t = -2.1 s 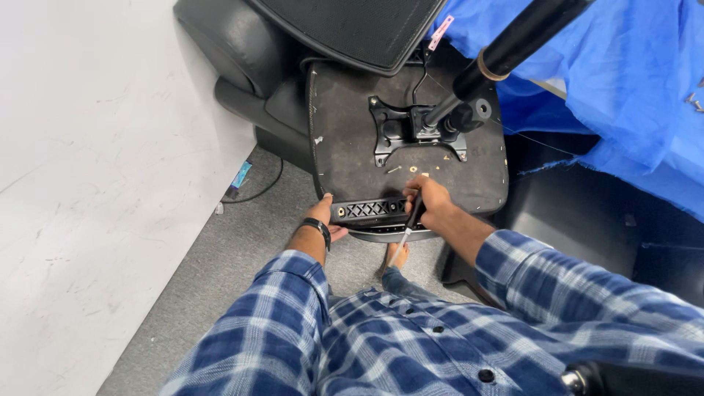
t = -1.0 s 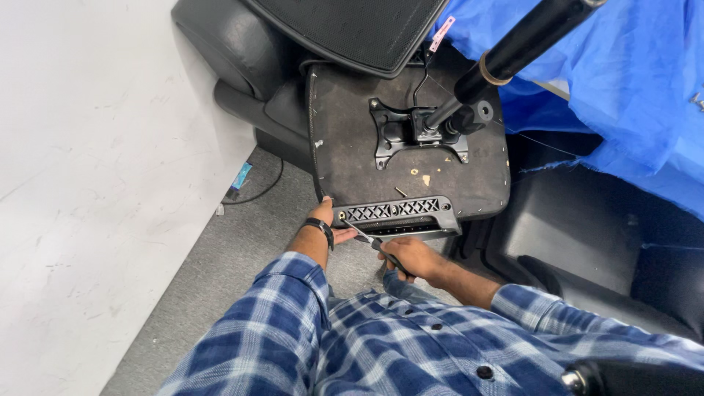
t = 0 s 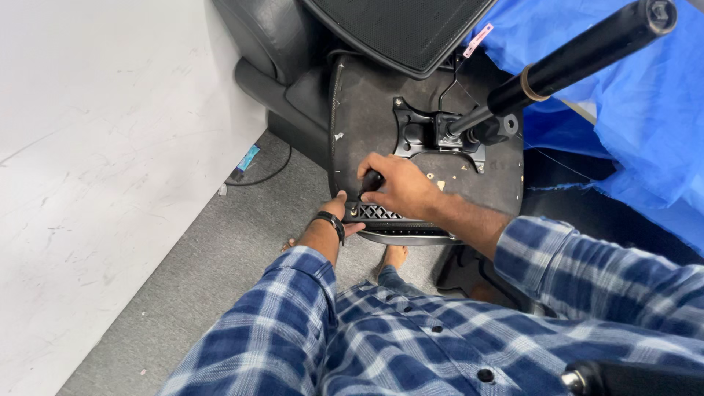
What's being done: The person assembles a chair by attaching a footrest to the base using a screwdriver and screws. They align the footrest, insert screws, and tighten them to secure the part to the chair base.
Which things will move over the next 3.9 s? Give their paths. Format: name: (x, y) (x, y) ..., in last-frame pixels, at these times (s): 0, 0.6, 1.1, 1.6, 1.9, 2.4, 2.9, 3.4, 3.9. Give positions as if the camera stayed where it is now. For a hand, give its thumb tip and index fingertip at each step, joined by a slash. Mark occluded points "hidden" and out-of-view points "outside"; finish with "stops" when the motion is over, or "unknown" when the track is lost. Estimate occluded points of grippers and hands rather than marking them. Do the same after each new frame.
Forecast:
black-handled screwdriver: (370, 184) (358, 170) (358, 157) (365, 158) (362, 160) (361, 156) (382, 168) (437, 212) (446, 228)
brass-colored screw: (418, 187) (418, 187) (418, 187) (418, 187) (418, 187) (418, 187) (418, 187) (418, 187) (429, 196)
left hand: (342, 190)/(349, 203) (342, 191)/(348, 203) (344, 192)/(347, 203) (344, 191)/(345, 202) (344, 191)/(346, 203) (344, 193)/(349, 204) (346, 192)/(351, 211) (339, 213)/(345, 228) (361, 233)/(358, 232)
right hand: (364, 200)/(365, 176) (351, 179)/(355, 149) (349, 153)/(351, 130) (358, 156)/(362, 130) (357, 160)/(358, 137) (355, 151)/(354, 129) (377, 152)/(379, 134) (449, 182)/(456, 174) (411, 200)/(418, 199)

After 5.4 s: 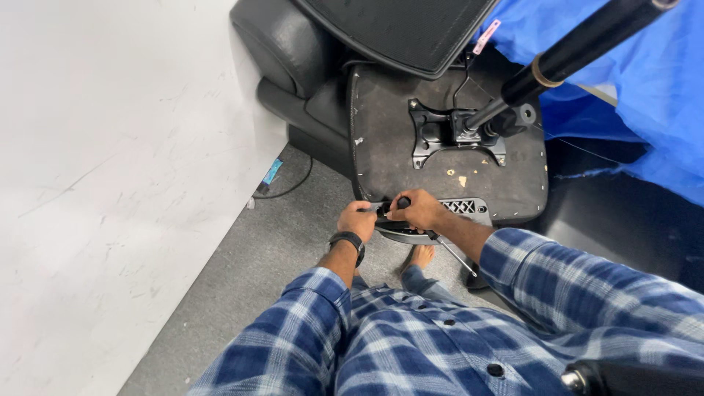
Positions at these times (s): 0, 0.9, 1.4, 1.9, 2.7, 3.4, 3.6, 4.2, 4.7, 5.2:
black-handled screwdriver: (431, 233) (422, 223) (397, 202) (416, 174) (410, 183) (397, 198) (392, 199) (390, 197) (387, 199) (397, 196)
black plastic loop footrest with lattice bracket: (424, 220) (426, 220) (424, 221) (430, 216) (435, 224) (439, 229) (436, 228) (430, 227) (425, 226) (436, 231)
brass-colored screw: (387, 215) (378, 208) (372, 207) (379, 207) (386, 211) (393, 219) (392, 217) (377, 237) (374, 239) (401, 234)
left hand: (373, 214)/(368, 204) (370, 214)/(366, 204) (374, 215)/(370, 202) (384, 214)/(378, 200) (383, 213)/(380, 204) (374, 218)/(370, 201) (373, 220)/(366, 198) (373, 236)/(369, 208) (369, 236)/(366, 208) (376, 235)/(364, 204)
right hand: (389, 217)/(394, 213) (380, 208)/(386, 203) (379, 205)/(387, 198) (422, 163)/(425, 147) (410, 180)/(410, 158) (389, 208)/(389, 193) (399, 207)/(387, 185) (390, 205)/(385, 184) (387, 208)/(386, 188) (397, 198)/(392, 184)

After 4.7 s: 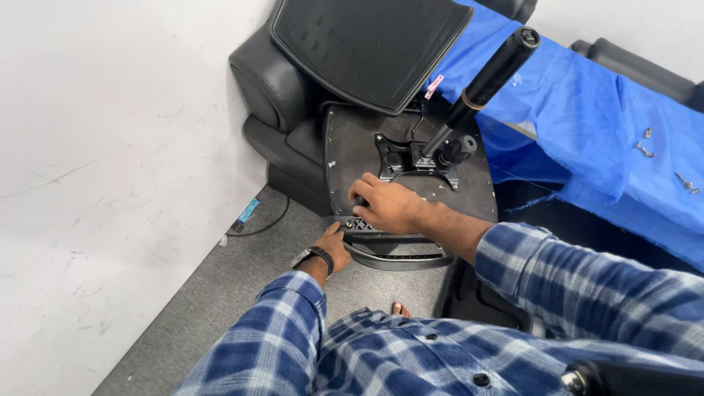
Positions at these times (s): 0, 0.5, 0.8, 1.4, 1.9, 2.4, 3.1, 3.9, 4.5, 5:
black-handled screwdriver: (359, 205) (367, 205) (364, 211) (376, 211) (373, 213) (373, 212) (374, 210) (376, 206) (365, 208) (363, 211)
black plastic loop footrest with lattice bracket: (394, 241) (402, 244) (398, 246) (399, 244) (401, 247) (405, 250) (406, 249) (402, 250) (396, 238) (398, 242)
brass-colored screw: (350, 223) (363, 223) (360, 230) (361, 231) (366, 233) (370, 235) (379, 228) (372, 232) (350, 224) (351, 227)
left hand: (345, 254)/(341, 231) (351, 253)/(339, 228) (349, 253)/(335, 227) (335, 237)/(338, 235) (332, 235)/(332, 237) (331, 253)/(328, 249) (332, 240)/(330, 243) (325, 239)/(325, 246) (344, 243)/(330, 212) (344, 256)/(331, 224)
right hand: (359, 211)/(357, 197) (367, 205)/(362, 195) (372, 210)/(362, 196) (378, 208)/(376, 196) (372, 209)/(373, 195) (374, 212)/(374, 200) (390, 217)/(375, 206) (369, 207)/(375, 193) (378, 213)/(366, 197) (369, 208)/(365, 196)

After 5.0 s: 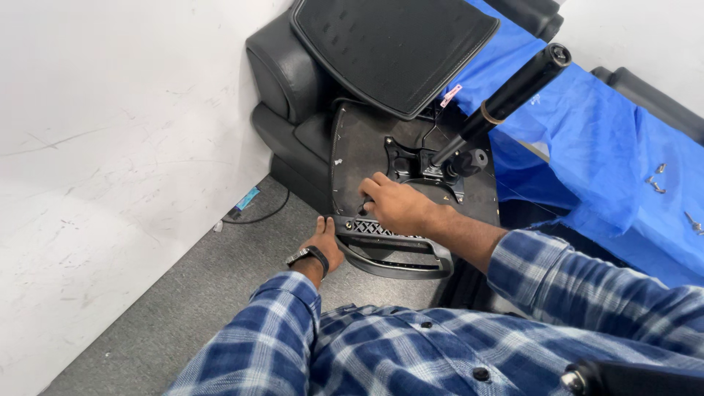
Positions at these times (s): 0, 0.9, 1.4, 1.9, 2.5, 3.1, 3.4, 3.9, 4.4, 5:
right hand: (369, 207)/(367, 193) (376, 216)/(367, 194) (370, 214)/(365, 198) (370, 211)/(371, 197) (368, 208)/(374, 191) (371, 203)/(385, 191) (377, 214)/(381, 192) (378, 215)/(373, 196) stops

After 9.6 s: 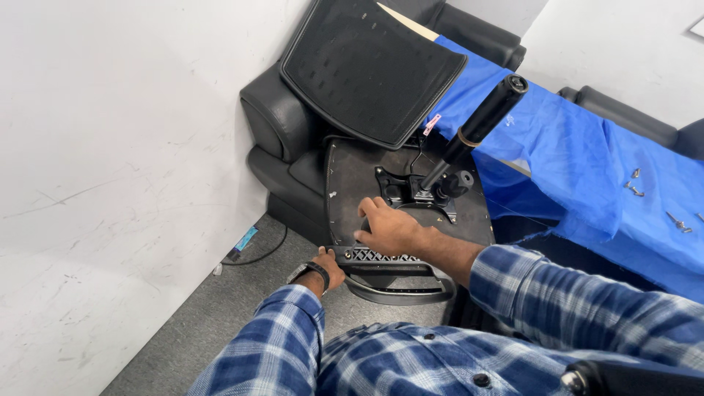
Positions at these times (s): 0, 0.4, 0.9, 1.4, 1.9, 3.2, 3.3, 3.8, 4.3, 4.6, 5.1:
right hand: (363, 234)/(367, 217) (364, 228)/(369, 218) (367, 231)/(375, 219) (363, 232)/(369, 219) (369, 239)/(369, 216) (365, 231)/(373, 221) (371, 238)/(368, 221) (367, 241)/(360, 221) (374, 244)/(364, 222) (364, 237)/(373, 227) (368, 237)/(374, 221)

